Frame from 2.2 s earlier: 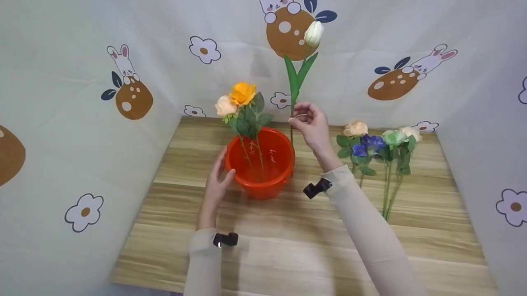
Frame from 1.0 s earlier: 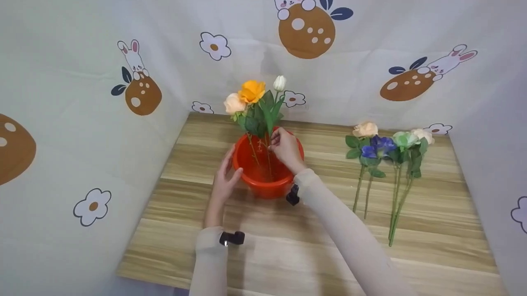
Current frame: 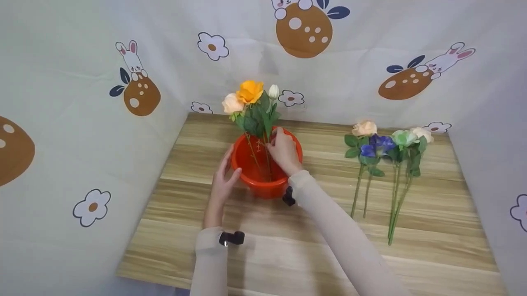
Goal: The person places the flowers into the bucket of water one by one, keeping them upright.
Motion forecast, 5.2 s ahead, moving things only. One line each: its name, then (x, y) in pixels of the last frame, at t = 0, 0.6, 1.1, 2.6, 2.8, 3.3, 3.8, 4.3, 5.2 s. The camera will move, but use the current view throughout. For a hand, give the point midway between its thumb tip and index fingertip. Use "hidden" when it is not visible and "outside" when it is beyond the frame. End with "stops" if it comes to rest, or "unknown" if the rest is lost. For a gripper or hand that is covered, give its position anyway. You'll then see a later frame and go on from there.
peach rose with bud: (361, 162) (361, 162) (361, 162) (361, 162) (363, 163) (359, 163) (352, 160) (352, 150) (350, 127)
right hand: (266, 141) (266, 136) (283, 132) (361, 170) (359, 174) (353, 178) (351, 171) (347, 162) (343, 146)

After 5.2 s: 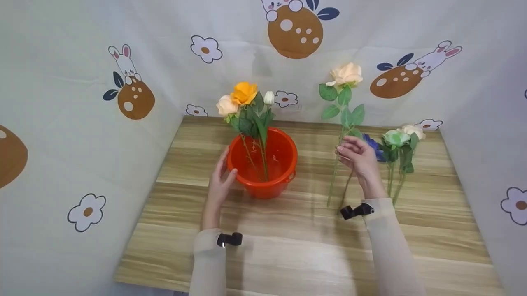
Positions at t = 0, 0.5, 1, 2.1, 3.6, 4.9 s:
peach rose with bud: (343, 126) (336, 110) (330, 90) (279, 113) (272, 120) (276, 122)
right hand: (337, 145) (330, 131) (318, 115) (273, 134) (271, 138) (268, 149)

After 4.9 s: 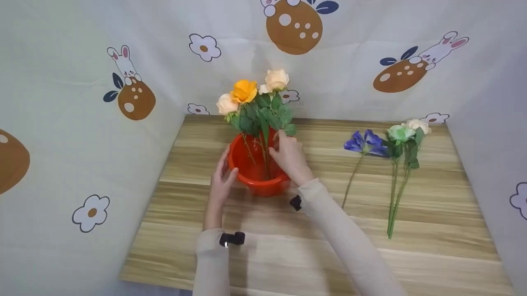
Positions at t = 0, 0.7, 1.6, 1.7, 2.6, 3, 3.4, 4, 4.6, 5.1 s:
blue iris: (361, 158) (361, 158) (361, 158) (361, 158) (359, 159) (361, 155) (363, 142) (359, 122) (334, 104) (310, 111)
right hand: (270, 147) (307, 141) (357, 159) (359, 162) (356, 166) (356, 160) (357, 149) (353, 129) (329, 111) (305, 120)

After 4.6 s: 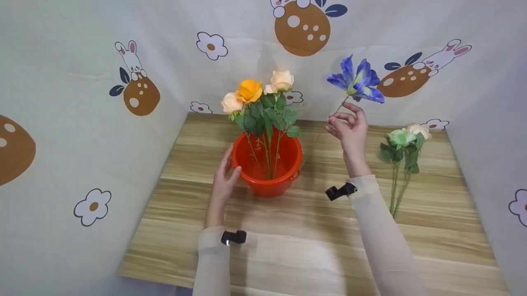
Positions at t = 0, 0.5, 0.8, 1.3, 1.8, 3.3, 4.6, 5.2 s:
blue iris: (342, 104) (317, 112) (311, 120) (296, 131) (291, 133) stops
pale green rose: (397, 168) (397, 168) (397, 168) (397, 168) (397, 168) (397, 168) (393, 169) (383, 172)
right hand: (334, 113) (309, 120) (303, 128) (296, 133) (291, 135) (359, 153) (392, 174) (382, 176)

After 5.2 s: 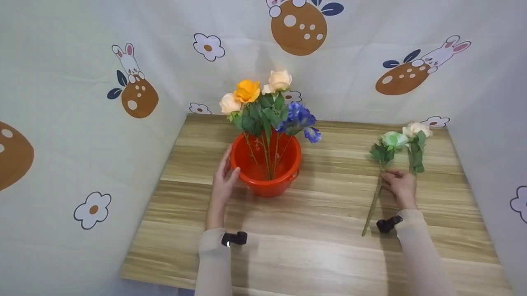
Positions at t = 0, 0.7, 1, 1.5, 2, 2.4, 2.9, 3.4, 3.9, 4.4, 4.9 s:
pale green rose: (383, 170) (381, 161) (381, 153) (382, 138) (376, 121) (365, 106) (340, 106) (317, 118) (305, 115) (292, 117) (294, 123)
right hand: (382, 175) (378, 167) (378, 159) (377, 144) (370, 127) (359, 114) (334, 115) (311, 128) (300, 123) (289, 129) (292, 131)

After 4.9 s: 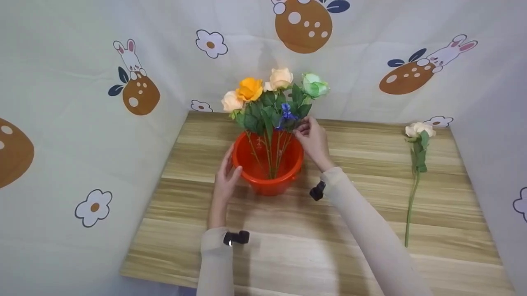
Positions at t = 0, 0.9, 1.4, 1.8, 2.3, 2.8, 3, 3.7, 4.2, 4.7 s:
pale cream rose: (417, 169) (417, 169) (417, 169) (417, 169) (417, 169) (421, 173) (417, 172) (416, 165) (421, 148) (422, 129)
right hand: (294, 129) (329, 133) (365, 142) (394, 153) (418, 169) (415, 177) (410, 180) (407, 172) (409, 154) (401, 139)

